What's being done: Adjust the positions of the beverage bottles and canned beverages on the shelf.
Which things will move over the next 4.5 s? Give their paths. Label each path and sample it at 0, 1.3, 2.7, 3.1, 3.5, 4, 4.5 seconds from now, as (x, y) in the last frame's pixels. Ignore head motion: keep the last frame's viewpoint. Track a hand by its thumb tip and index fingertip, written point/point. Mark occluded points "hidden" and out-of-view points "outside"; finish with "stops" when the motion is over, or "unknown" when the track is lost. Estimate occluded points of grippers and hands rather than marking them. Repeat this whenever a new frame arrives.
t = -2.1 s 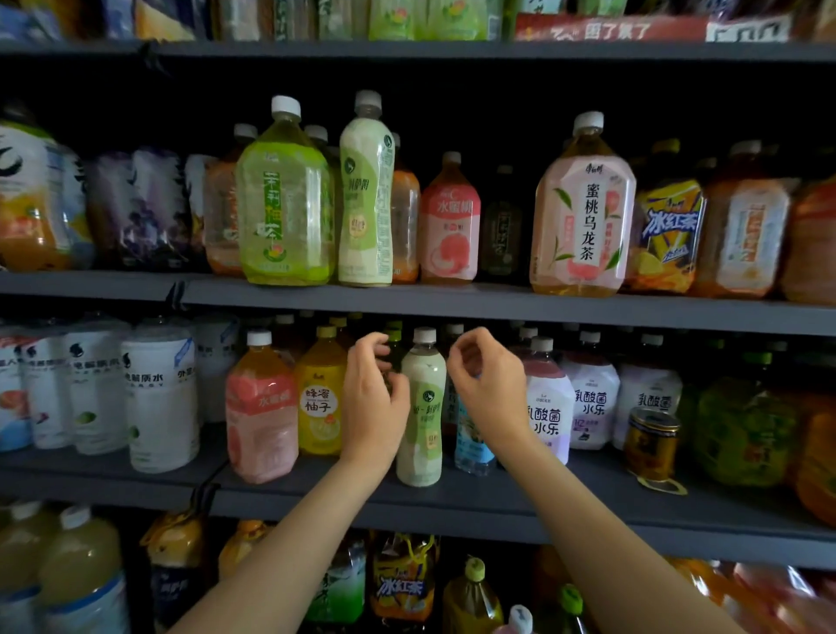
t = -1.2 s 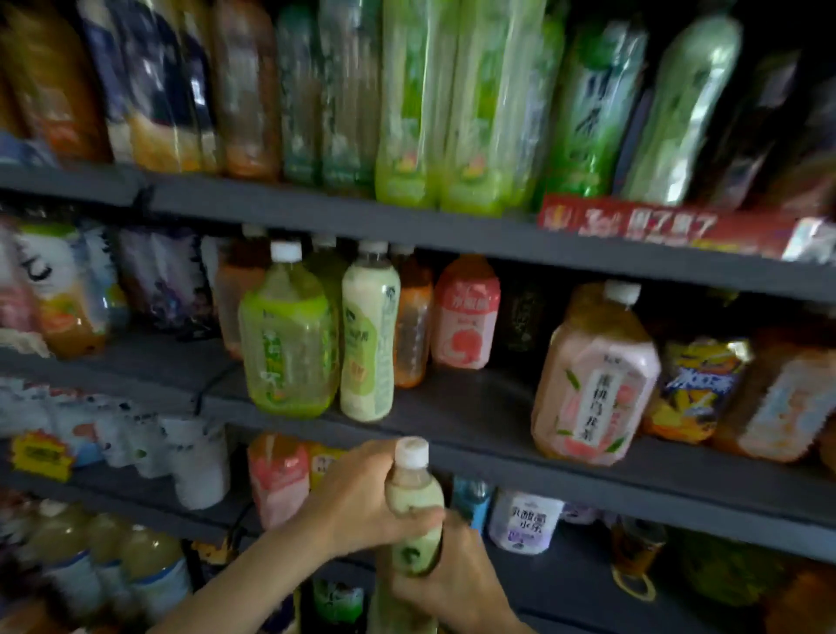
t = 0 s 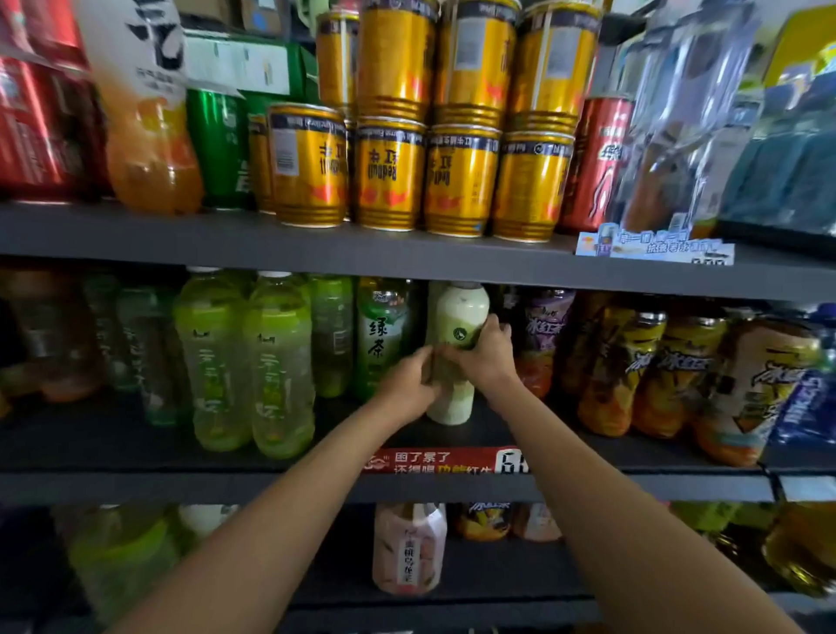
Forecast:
pale green drink bottle with white cap: (456, 353) (432, 323) stops
pale green drink bottle with white cap: (206, 520) (206, 520) (450, 368) (455, 357) (460, 350) (450, 345) (450, 345)
left hand: (446, 382)/(440, 344) (278, 502)/(292, 468) (441, 421)/(420, 347) (461, 381)/(435, 336) (459, 372)/(438, 340) (272, 457)/(277, 409) (94, 633)/(81, 599)
right hand: (437, 344)/(474, 323) (336, 439)/(341, 418) (422, 416)/(446, 355) (448, 375)/(455, 338) (449, 365)/(458, 338) (368, 402)/(387, 382) (167, 624)/(229, 567)

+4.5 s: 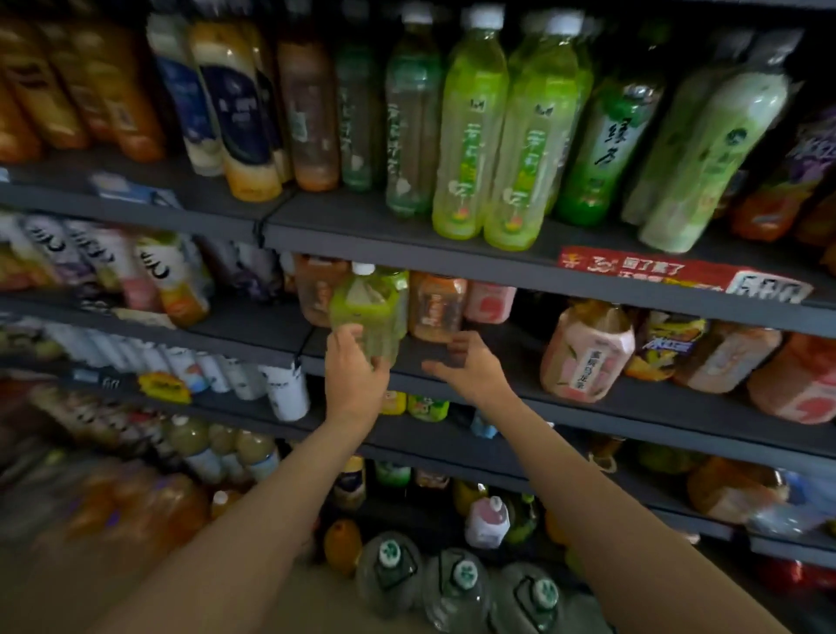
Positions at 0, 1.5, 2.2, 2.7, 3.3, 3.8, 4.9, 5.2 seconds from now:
large pink peach juice bottle: hidden (350, 395) (403, 421) (407, 415) (418, 449) (489, 348) (498, 317) (497, 314)
left hand: (377, 351)/(362, 328) (347, 428)/(339, 409) (400, 454)/(381, 424) (406, 448)/(380, 417) (427, 476)/(411, 429) (487, 379)/(465, 334) (488, 357)/(497, 332) (462, 357)/(480, 354)
right hand: (421, 359)/(451, 338) (331, 409)/(369, 389) (398, 441)/(418, 412) (411, 431)/(418, 409) (428, 476)/(439, 442) (497, 377)/(520, 353) (538, 376)/(542, 350) (543, 367)/(627, 363)

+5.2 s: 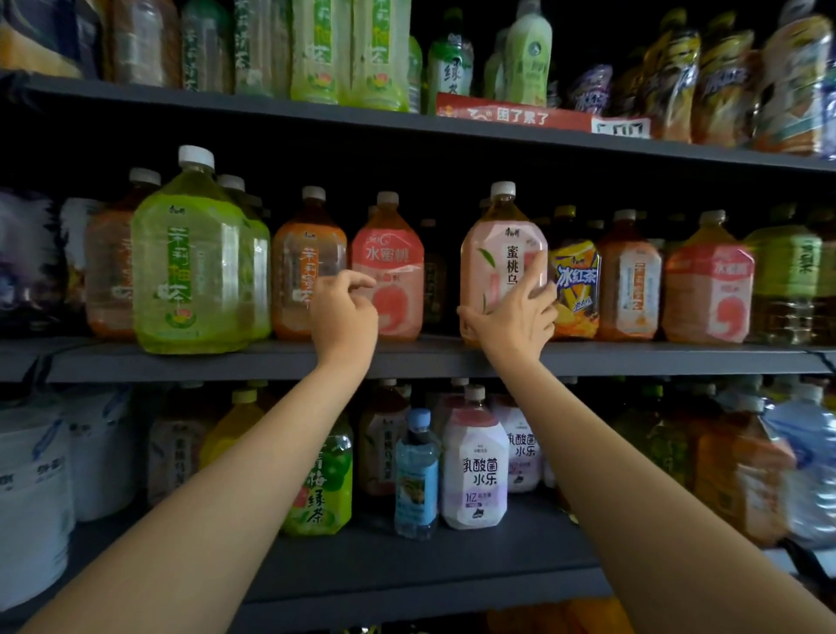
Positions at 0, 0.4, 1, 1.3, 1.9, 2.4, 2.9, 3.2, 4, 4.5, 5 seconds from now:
small water bottle with blue cap and label: (417, 476) (417, 476) (408, 475) (407, 483) (471, 431) outside outside outside outside outside outside
left hand: (349, 292)/(374, 281) (346, 446)/(367, 450) (335, 465)/(354, 463) (341, 498)/(348, 478) (511, 471)/(489, 406) outside outside outside outside outside outside
right hand: (460, 306)/(545, 256) (437, 449)/(427, 423) (396, 472)/(423, 414) (393, 494)/(420, 432) (453, 428)/(460, 371) outside outside outside outside outside outside

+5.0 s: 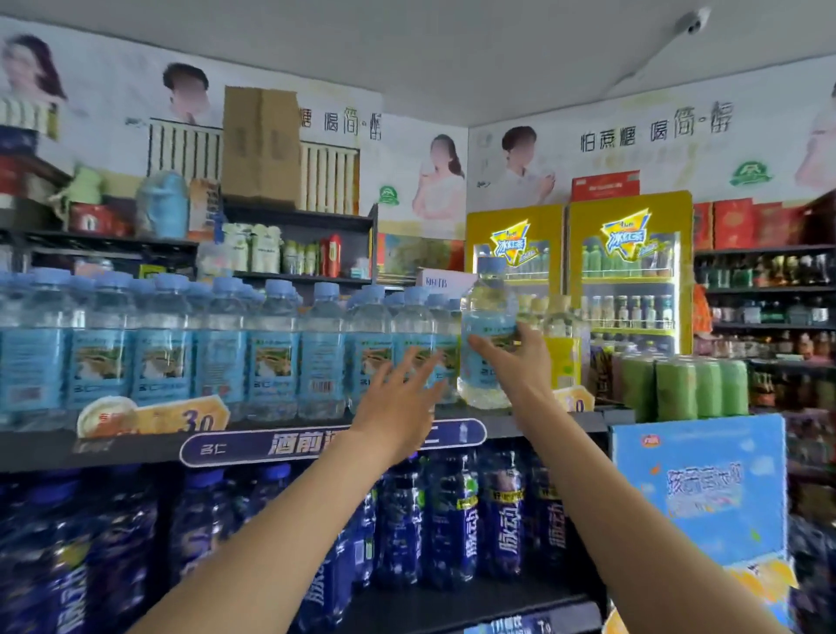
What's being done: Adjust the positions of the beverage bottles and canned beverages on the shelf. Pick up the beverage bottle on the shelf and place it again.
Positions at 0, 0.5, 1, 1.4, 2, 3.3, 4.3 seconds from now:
small water bottle with blue cap and label: (489, 333) (459, 353) (456, 348) (456, 348) hidden hidden hidden
left hand: (433, 400)/(448, 364) (406, 415)/(419, 373) (407, 418)/(416, 376) (403, 429)/(410, 383) outside outside unknown
right hand: (461, 331)/(487, 331) (445, 356)/(476, 344) (443, 370)/(459, 358) (444, 398)/(442, 389) outside outside unknown

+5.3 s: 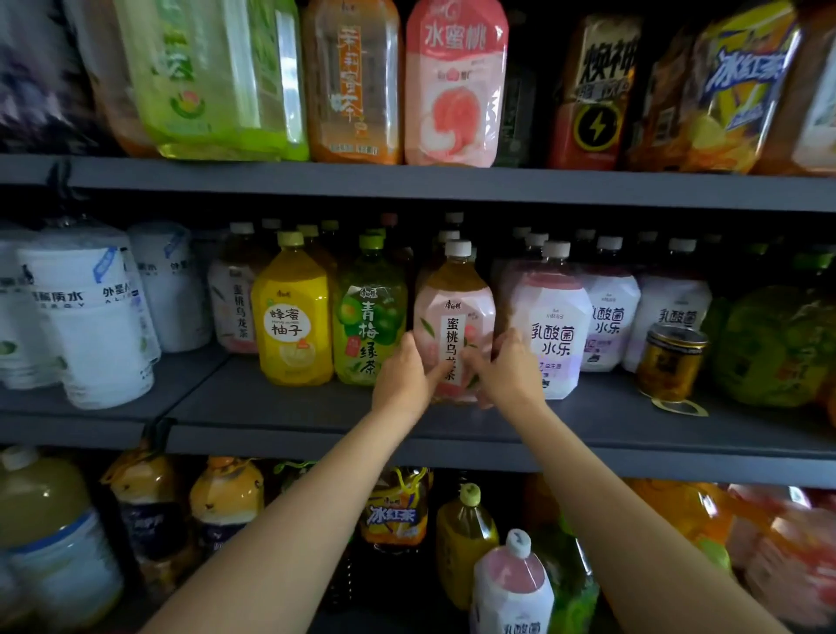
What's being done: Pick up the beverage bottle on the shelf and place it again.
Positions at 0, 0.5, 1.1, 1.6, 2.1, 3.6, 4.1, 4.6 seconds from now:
gold Red Bull can: (670, 362) (670, 362) (687, 359) (673, 352) outside outside outside outside
left hand: (451, 360)/(418, 343) (355, 372)/(332, 321) (542, 381)/(557, 343) (634, 370)/(649, 328) outside/(779, 139) outside outside outside
right hand: (461, 348)/(489, 348) (428, 378)/(426, 322) (638, 383)/(662, 351) (647, 350)/(692, 334) (810, 76)/outside outside outside outside

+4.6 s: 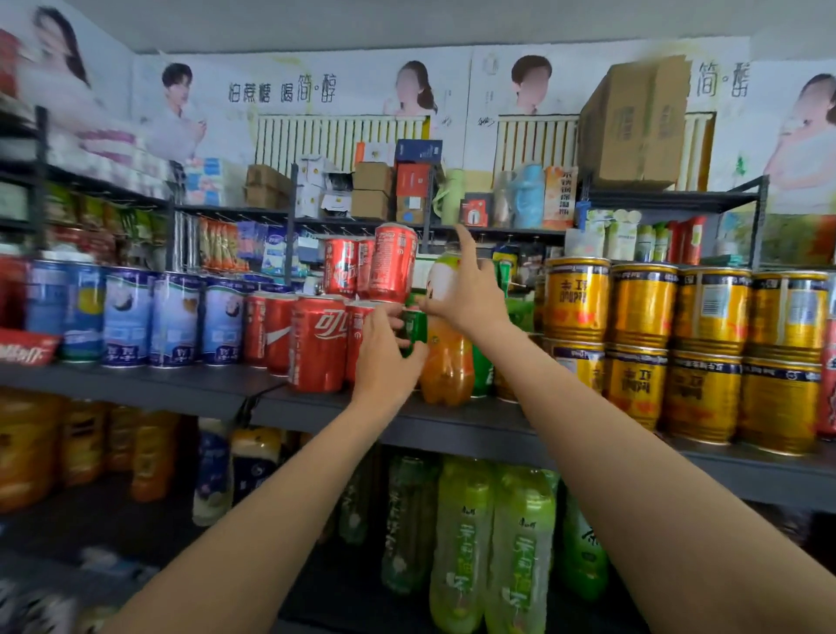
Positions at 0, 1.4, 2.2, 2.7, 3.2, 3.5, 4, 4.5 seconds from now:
orange and white sparkling drink bottle with black cap: (448, 324) outside outside outside stops
left hand: (423, 341)/(408, 308) outside outside outside outside outside outside outside
right hand: (416, 302)/(464, 224) outside outside/(192, 627) outside outside outside outside outside

